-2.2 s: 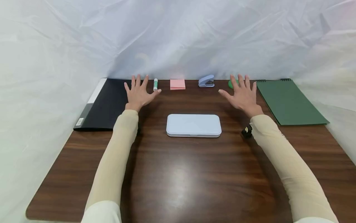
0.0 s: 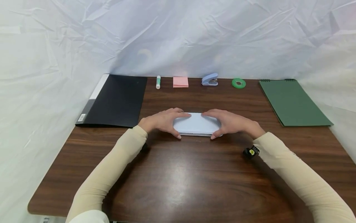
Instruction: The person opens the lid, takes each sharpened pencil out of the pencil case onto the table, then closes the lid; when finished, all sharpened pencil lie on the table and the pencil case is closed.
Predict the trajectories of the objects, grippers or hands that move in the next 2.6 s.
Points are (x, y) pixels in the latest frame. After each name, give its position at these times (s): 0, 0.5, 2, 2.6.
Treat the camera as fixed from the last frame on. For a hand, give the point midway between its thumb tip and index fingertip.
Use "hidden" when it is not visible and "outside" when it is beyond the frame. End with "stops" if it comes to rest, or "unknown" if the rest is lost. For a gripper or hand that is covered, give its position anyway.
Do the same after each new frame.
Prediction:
pale blue pencil case with hinged lid: hidden (197, 123) (196, 120) (196, 113)

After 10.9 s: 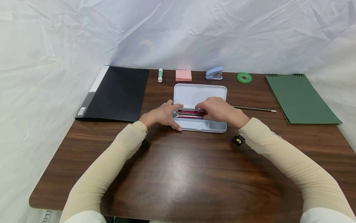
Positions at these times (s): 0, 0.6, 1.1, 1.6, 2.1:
red striped pencil: hidden hidden hidden (196, 112) (205, 111)

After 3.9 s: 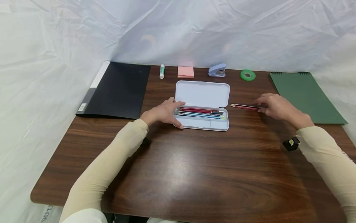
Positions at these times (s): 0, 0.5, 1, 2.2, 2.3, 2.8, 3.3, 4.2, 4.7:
right hand: (259, 107) (259, 106) (257, 105) (204, 111) (203, 112) (202, 113) (200, 111) (200, 111) (204, 111)

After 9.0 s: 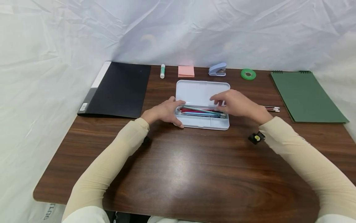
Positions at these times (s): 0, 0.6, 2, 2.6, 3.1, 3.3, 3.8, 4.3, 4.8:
green striped pencil: (201, 110) (200, 110) (205, 109) (225, 109) (244, 111) (251, 111) stops
right hand: (215, 105) (202, 112) (211, 109) (227, 109) (249, 111) (256, 112) (259, 112) (261, 111) (263, 109)

